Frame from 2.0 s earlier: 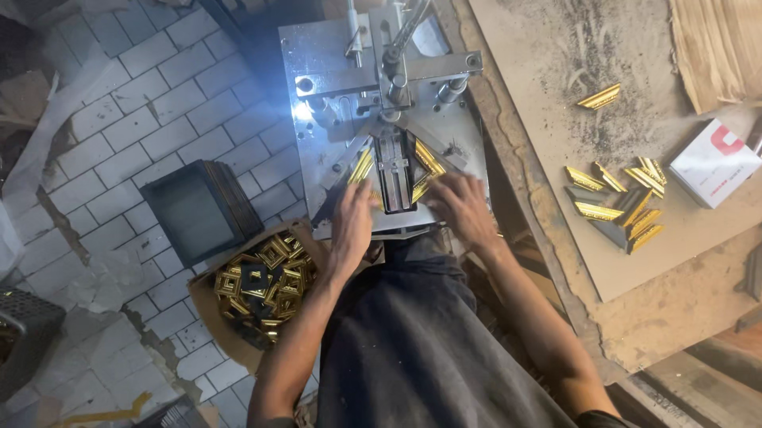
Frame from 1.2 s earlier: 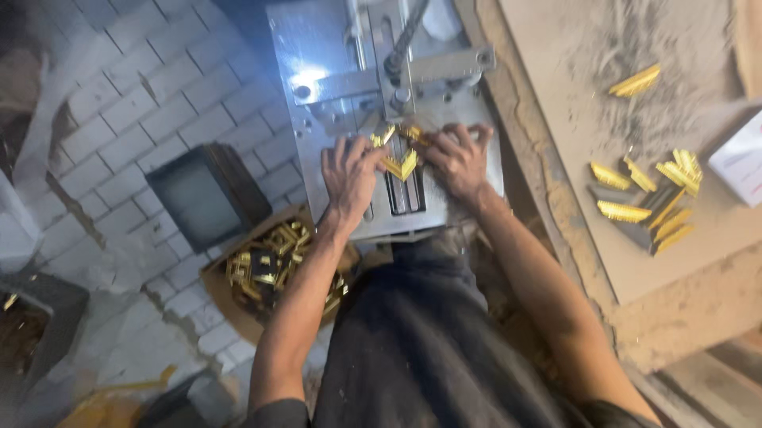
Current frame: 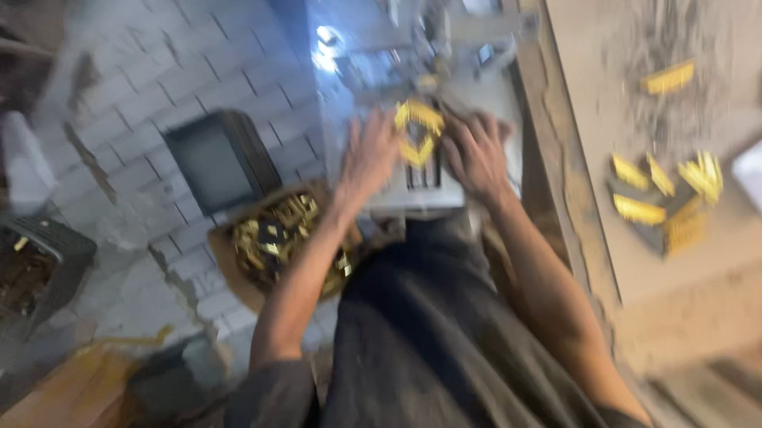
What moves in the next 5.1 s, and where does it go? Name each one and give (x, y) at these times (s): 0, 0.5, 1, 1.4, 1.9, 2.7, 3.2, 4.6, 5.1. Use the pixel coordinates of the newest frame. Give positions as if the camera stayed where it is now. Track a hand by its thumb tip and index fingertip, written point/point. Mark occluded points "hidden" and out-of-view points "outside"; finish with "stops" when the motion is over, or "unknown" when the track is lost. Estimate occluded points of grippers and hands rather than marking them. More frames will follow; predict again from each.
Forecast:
short gold mitred moulding piece: (638, 210) (638, 210) hidden hidden hidden (405, 137) (409, 107) (408, 117) (408, 117)
short gold mitred moulding piece: (660, 176) (660, 176) hidden hidden hidden (453, 142) (435, 106) (441, 120) (441, 120)
short gold mitred moulding piece: (630, 172) (630, 172) (630, 172) (630, 172) (630, 172) (630, 172) (630, 172) hidden (518, 170)
short gold mitred moulding piece: hidden hidden hidden hidden (676, 159) (676, 159) (676, 159) (665, 165) (533, 157)
left hand: (398, 152)/(401, 133) (293, 249)/(264, 237) (307, 215)/(278, 203) (294, 228)/(265, 220) (411, 188)/(421, 170) (398, 153)/(393, 145) (402, 127)/(396, 114) (378, 148)/(361, 126) (426, 184)/(434, 172)
right hand: (442, 140)/(446, 117) (454, 148)/(458, 129) (606, 189)/(645, 155) (680, 159)/(695, 154) (416, 190)/(418, 183) (466, 166)/(469, 156) (447, 122)/(446, 108) (656, 184)/(667, 179) (529, 180)/(527, 170)

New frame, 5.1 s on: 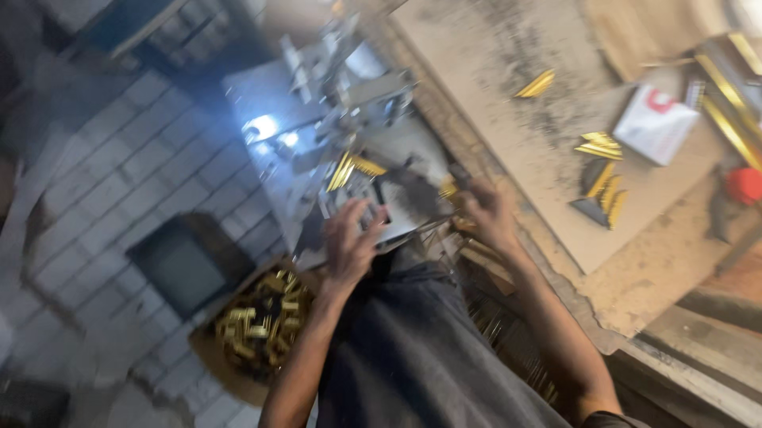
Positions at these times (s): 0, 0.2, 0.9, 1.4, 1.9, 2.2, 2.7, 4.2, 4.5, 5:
short gold mitred moulding piece: (342, 171) (342, 171) (342, 171) (342, 171) (342, 171) (389, 169) (363, 159) (341, 166) hidden hidden
short gold mitred moulding piece: (369, 166) (369, 166) (369, 166) (369, 166) (369, 166) (395, 198) (366, 184) (362, 158) hidden hidden
short gold mitred moulding piece: (449, 189) (380, 240) (342, 177) (340, 164) (344, 166) (326, 185) (341, 167) (354, 192) hidden hidden
short gold mitred moulding piece: (460, 175) (376, 216) (383, 185) (362, 158) (367, 160) (362, 172) (354, 192) (368, 186) hidden hidden
left hand: (376, 225)/(378, 212) (363, 232)/(368, 220) (335, 194)/(337, 183) (345, 180)/(334, 176) (347, 211)/(350, 201) (339, 217)/(338, 192) (339, 195)/(347, 182) (333, 199)/(345, 192) (302, 275)/(296, 266) (282, 305)/(250, 303)
right hand: (463, 195)/(460, 187) (387, 233)/(377, 231) (397, 206)/(394, 195) (373, 166)/(370, 158) (384, 183)/(386, 175) (409, 210)/(398, 186) (379, 183)/(367, 170) (378, 191)/(376, 172) (383, 180)/(382, 160) (506, 155)/(512, 138)

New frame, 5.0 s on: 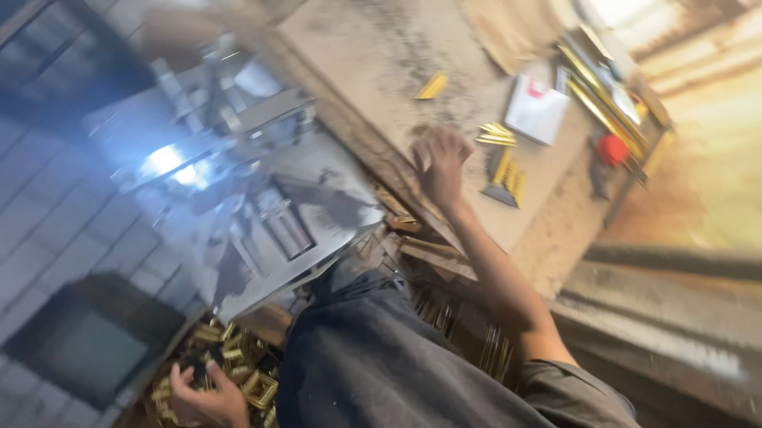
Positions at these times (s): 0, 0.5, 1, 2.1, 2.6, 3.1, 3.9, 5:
short gold mitred moulding piece: (495, 140) (485, 142) (285, 262) (233, 212) hidden hidden (237, 206) (237, 206)
long dark moulding strip: hidden (648, 176) (648, 176) (648, 176) (644, 174) (648, 159) (325, 256) (198, 317)
left hand: (211, 355)/(171, 363) (191, 334)/(148, 339) (279, 271)/(277, 252) (237, 218)/(225, 211) unknown
right hand: (414, 155)/(416, 138) (485, 164)/(495, 140) (301, 257)/(299, 244) (430, 190)/(433, 182) (612, 206)/(630, 216) (599, 236)/(584, 233) (417, 253)/(411, 257) (369, 311)/(362, 281)

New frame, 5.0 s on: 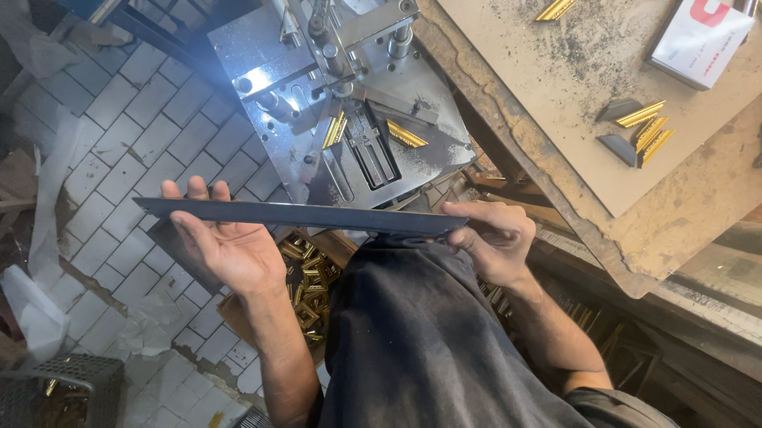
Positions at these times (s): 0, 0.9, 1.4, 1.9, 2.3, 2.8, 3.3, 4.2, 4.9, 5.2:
short gold mitred moulding piece: (406, 134) (406, 134) (406, 134) (406, 134) (406, 134) (406, 134) (406, 134) (406, 134) (398, 140) (361, 108)
long dark moulding strip: (300, 215) (323, 214) (317, 215) (326, 219) (326, 214) (747, 41) outside (750, 75) stops
left hand: (174, 219)/(166, 185) (191, 222)/(188, 193) (184, 233)/(173, 203) (183, 249)/(169, 218) (186, 246)/(172, 216) (259, 217)/(254, 199) (257, 187)/(280, 184) (296, 204)/(290, 192) (332, 133)/(333, 126) (344, 136)/(330, 129)
right hand: (453, 237)/(449, 207) (474, 215)/(452, 199) (469, 210)/(456, 190) (469, 211)/(459, 180) (467, 209)/(455, 177) (751, 151)/(749, 142) (730, 143)/(735, 137) (685, 106)/(685, 104) (421, 153)/(411, 136) (378, 119)/(371, 107)

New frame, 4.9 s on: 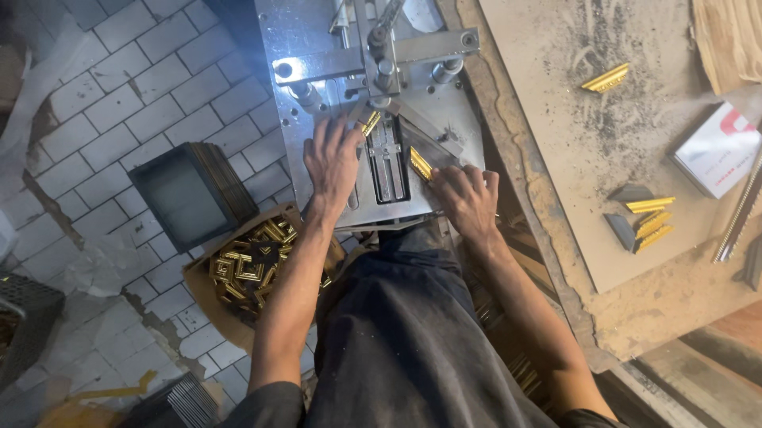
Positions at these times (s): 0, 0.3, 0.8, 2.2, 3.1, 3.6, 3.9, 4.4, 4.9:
short gold mitred moulding piece: (421, 164) (394, 122) (399, 119) stops
white and red nail box: (718, 149) (718, 149) (718, 149) (342, 212) (318, 173) (313, 178) (310, 182) (313, 183) (314, 200)
small silver strip of V-nails: hidden hidden hidden hidden hidden hidden hidden (386, 209) (456, 240)
left hand: (357, 136)/(359, 130) (368, 143)/(356, 132) (351, 160)/(335, 143) (313, 236)/(343, 167) (264, 230)/(337, 159) (280, 236)/(347, 169) (272, 234)/(339, 158) (291, 227)/(338, 176) (289, 227)/(356, 172)
right hand: (438, 182)/(434, 164) (407, 137)/(404, 125) (543, 128)/(567, 115) (413, 238)/(420, 197) (391, 264)/(374, 273) (372, 293)/(373, 272) (387, 257)/(396, 233) (404, 236)/(393, 214) (471, 238)/(455, 239)

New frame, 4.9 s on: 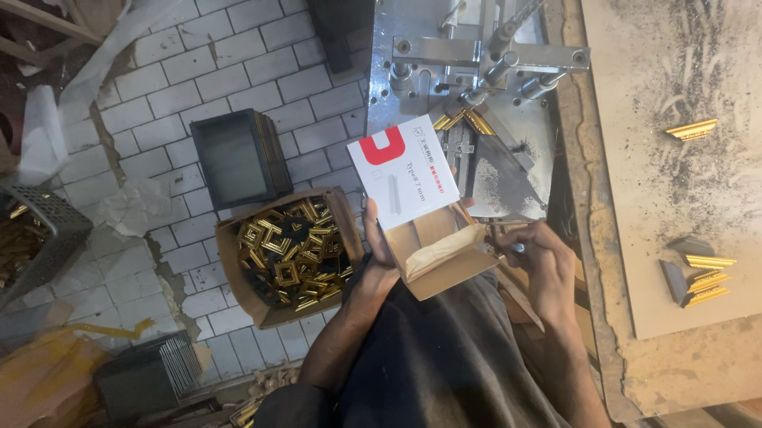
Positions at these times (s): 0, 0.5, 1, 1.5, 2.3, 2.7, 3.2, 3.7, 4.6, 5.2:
white and red nail box: (402, 172) (425, 174) (470, 197) (757, 131) outside stops
small silver strip of V-nails: (516, 247) (479, 293) hidden hidden (449, 201) (457, 202) (460, 201) hidden hidden hidden
left hand: (364, 196)/(434, 162) (353, 203)/(419, 157) (410, 224)/(435, 197) (462, 239)/(475, 205) (446, 204)/(441, 188) (445, 200)/(443, 176) (455, 189)/(452, 175) (460, 192)/(450, 151) (451, 189)/(445, 182) (450, 186)/(446, 181)
right hand: (532, 249)/(515, 246) (497, 267)/(499, 283) (473, 251)/(457, 247) (699, 196)/(672, 195) (455, 221)/(466, 193) (466, 216)/(474, 206) (465, 215)/(474, 196) (465, 159)/(469, 153) (458, 167)/(461, 151) (458, 163)/(459, 143)

